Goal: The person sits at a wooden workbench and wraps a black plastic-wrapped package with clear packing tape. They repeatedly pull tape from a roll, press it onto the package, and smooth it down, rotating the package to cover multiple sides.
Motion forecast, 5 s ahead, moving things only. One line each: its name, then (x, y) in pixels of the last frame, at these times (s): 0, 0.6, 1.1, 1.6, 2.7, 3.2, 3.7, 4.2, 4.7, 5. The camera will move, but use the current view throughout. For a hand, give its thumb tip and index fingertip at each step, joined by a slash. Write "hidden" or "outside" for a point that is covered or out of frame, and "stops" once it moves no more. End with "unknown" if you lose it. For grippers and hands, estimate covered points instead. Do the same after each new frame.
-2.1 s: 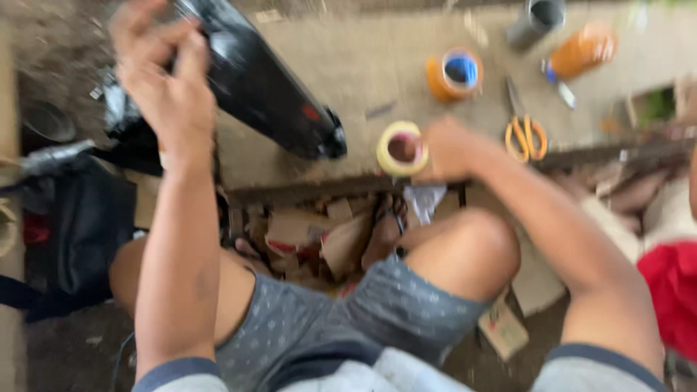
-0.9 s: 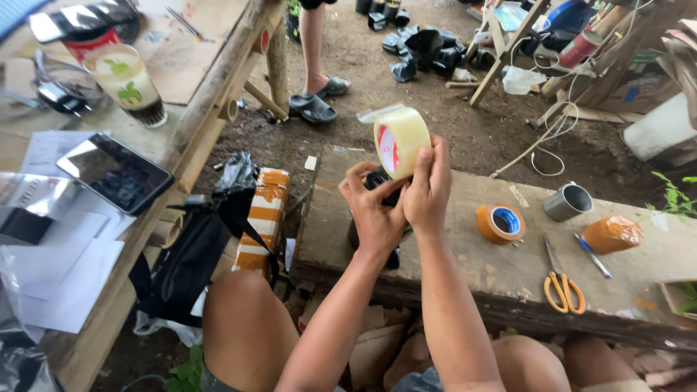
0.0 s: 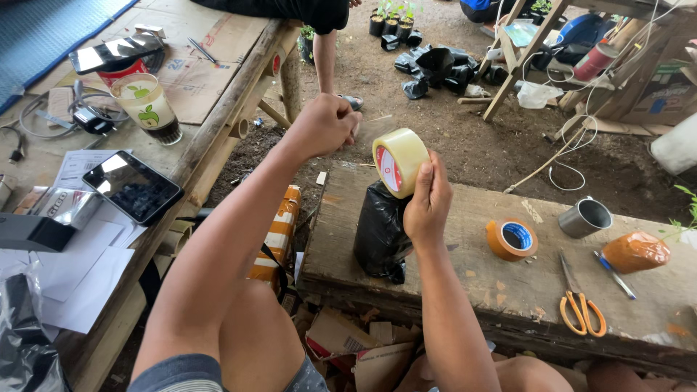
black plastic-wrapped package: (382, 232) (382, 232) (382, 232) (378, 228) (383, 231) (419, 239) (415, 238) (396, 232) (395, 209) (395, 214)
clear packing tape roll: (401, 162) (398, 164) (399, 164) (408, 170) (413, 174) (408, 176) (426, 189) (448, 220) (444, 228) (442, 247)
left hand: (357, 116)/(351, 132) (342, 69)/(335, 87) (347, 76)/(347, 95) (385, 165)/(384, 171) (368, 178)/(382, 177) (426, 220)/(372, 158) (413, 198)/(377, 157) (406, 220)/(419, 196) (394, 232)/(406, 208) (387, 238)/(399, 213)
right hand: (428, 164)/(414, 150) (426, 165)/(415, 150) (425, 166)/(411, 153) (418, 171)/(418, 175) (409, 175)/(427, 173) (438, 162)/(407, 158) (419, 156)/(419, 176) (442, 199)/(441, 215) (438, 214)/(439, 235) (439, 238)/(442, 257)

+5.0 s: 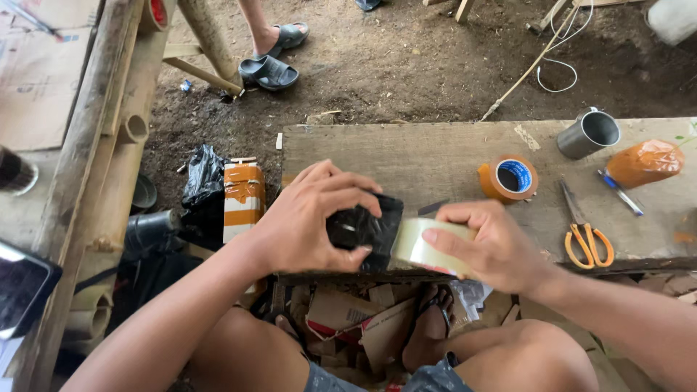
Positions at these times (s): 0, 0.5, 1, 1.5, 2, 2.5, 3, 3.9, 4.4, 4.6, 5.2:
black plastic-wrapped package: (363, 229) (363, 241) (300, 219) (253, 236) (329, 247) (344, 240) (346, 242) (358, 246) stops
clear packing tape roll: (433, 246) (421, 253) (337, 207) (232, 223) (292, 214) (311, 225) (354, 248) (418, 279) (449, 273) (450, 272) (441, 261)
left hand: (360, 254)/(370, 215) (364, 273)/(358, 196) (286, 239)/(303, 188) (207, 259)/(188, 215) (284, 255)/(253, 201) (305, 249)/(285, 201) (289, 228)/(286, 205) (297, 206)/(289, 209) (297, 206)/(287, 212) (297, 208)/(287, 214) (300, 208)/(295, 194)
right hand: (429, 236)/(435, 256) (406, 241)/(419, 247) (372, 161)/(339, 176) (334, 191)/(319, 190) (419, 227)/(412, 211) (331, 266)/(341, 215) (356, 270)/(362, 249) (420, 303)/(431, 276) (447, 273)/(458, 274) (446, 270)/(456, 270) (432, 266)/(445, 264)

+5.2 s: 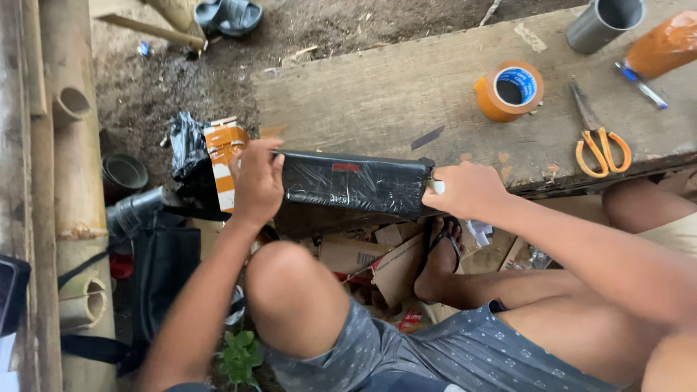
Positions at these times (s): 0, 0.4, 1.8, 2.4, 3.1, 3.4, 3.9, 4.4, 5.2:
black plastic-wrapped package: (351, 183) (345, 163) (335, 151) (329, 119) (355, 140) (347, 133) (336, 161) (331, 165) (272, 161)
clear packing tape roll: (440, 187) (434, 196) (283, 87) (285, 43) (324, 78) (393, 123) (408, 152) (417, 173) (353, 163)
left hand: (283, 156)/(275, 143) (424, 216)/(410, 152) (350, 138)/(261, 70) (315, 106)/(276, 59) (357, 124)/(308, 80) (350, 124)/(308, 89) (351, 179)/(356, 125) (333, 203)/(330, 148) (312, 201)/(309, 122)
right hand: (430, 194)/(445, 190) (418, 203)/(431, 197) (268, 58)/(256, 21) (334, 190)/(357, 94) (330, 33)/(314, 53) (389, 80)/(381, 94) (422, 125)/(422, 146) (426, 154)/(430, 176) (361, 130)/(356, 149)

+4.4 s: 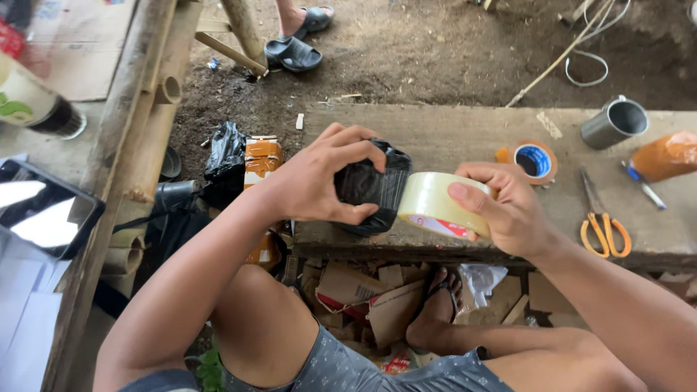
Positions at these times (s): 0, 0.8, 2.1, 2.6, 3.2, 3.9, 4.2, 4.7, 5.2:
black plastic-wrapped package: (368, 187) (322, 171) (361, 191) (365, 196) (412, 192) (386, 206) (368, 205) stops
clear packing tape roll: (444, 206) (386, 190) (311, 193) (336, 201) (489, 214) (433, 215) (439, 210) (449, 213) (478, 215)
left hand: (368, 215)/(377, 169) (348, 212)/(367, 144) (306, 201)/(280, 160) (296, 198)/(293, 193) (306, 218)/(301, 212) (339, 229)/(339, 172) (320, 224)/(310, 175) (303, 214)/(302, 214) (296, 221)/(303, 208)
right hand: (456, 190)/(454, 211) (401, 164)/(391, 180) (326, 224)/(324, 184) (345, 228)/(353, 206) (478, 213)/(489, 209) (442, 206)/(443, 218) (436, 201)/(439, 210) (451, 237)/(454, 219) (477, 215)/(489, 214)

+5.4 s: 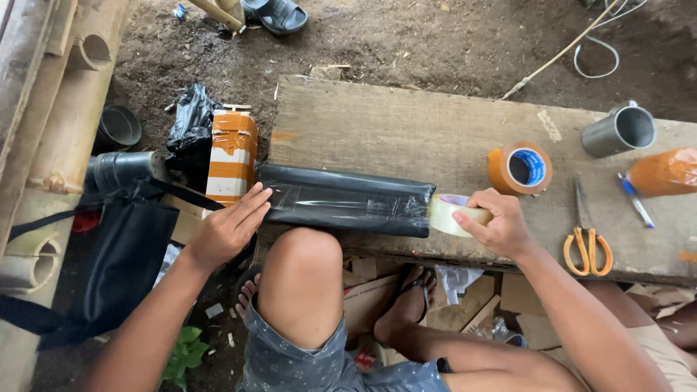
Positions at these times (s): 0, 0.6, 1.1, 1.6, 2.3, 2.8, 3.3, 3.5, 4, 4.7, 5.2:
black plastic-wrapped package: (344, 200) (346, 187) (304, 171) (297, 172) (303, 177) (303, 177) (303, 177) (303, 178) (308, 176) (329, 93) (385, 153)
clear packing tape roll: (457, 215) (444, 222) (387, 256) (384, 262) (393, 282) (396, 281) (383, 274) (382, 303) (186, 208) (175, 175) (198, 190)
small dark cutter blade: (397, 206) (397, 206) (397, 206) (397, 206) (384, 202) hidden hidden hidden hidden (415, 220) (415, 220)
left hand: (258, 214)/(265, 202) (263, 181)/(271, 151) (383, 292)/(372, 211) (378, 280)/(363, 220) (396, 295)/(366, 245) (401, 289)/(370, 268) (395, 285)/(378, 252) (394, 308)/(384, 272) (190, 223)/(176, 169) (189, 168)/(154, 133) (213, 184)/(183, 145)
right hand: (457, 215)/(469, 215) (453, 213)/(454, 224) (391, 253)/(395, 258) (383, 251)/(380, 255) (398, 204)/(401, 190) (406, 254)/(387, 250) (370, 244)/(352, 205) (355, 254)/(325, 214) (347, 262)/(338, 201) (301, 94)/outside (374, 152)/(332, 55)

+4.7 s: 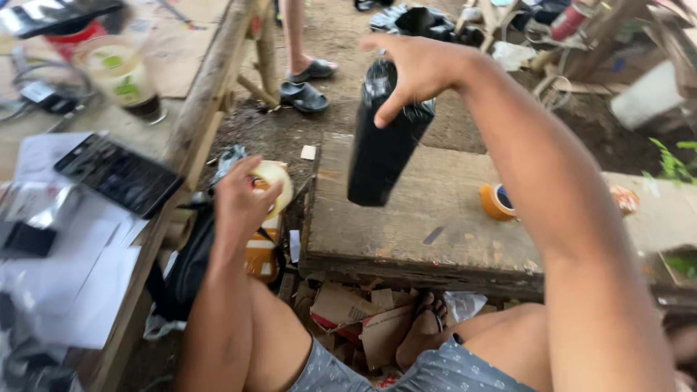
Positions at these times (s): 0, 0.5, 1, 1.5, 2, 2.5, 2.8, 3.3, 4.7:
black plastic-wrapped package: (387, 133) (421, 174) (425, 172) (425, 172) (425, 172) (425, 172) (425, 172) (425, 174) (392, 164)
clear packing tape roll: (268, 188) (290, 196) (296, 202) (400, 207) (451, 209) (476, 202) (475, 192) (462, 190) (415, 187)
left hand: (280, 183)/(259, 158) (302, 191)/(283, 164) (309, 200)/(293, 171) (398, 224)/(361, 154) (433, 143)/(416, 111) (438, 106)/(424, 93) (444, 101)/(433, 93) (434, 106)/(425, 101) (384, 176)/(422, 146)
right hand: (382, 126)/(361, 40) (422, 164)/(392, 109) (443, 184)/(486, 121) (455, 230)/(469, 199) (453, 250)/(447, 225) (485, 208)/(461, 194) (482, 190)/(461, 184) (469, 188)/(449, 179) (424, 179)/(409, 181)

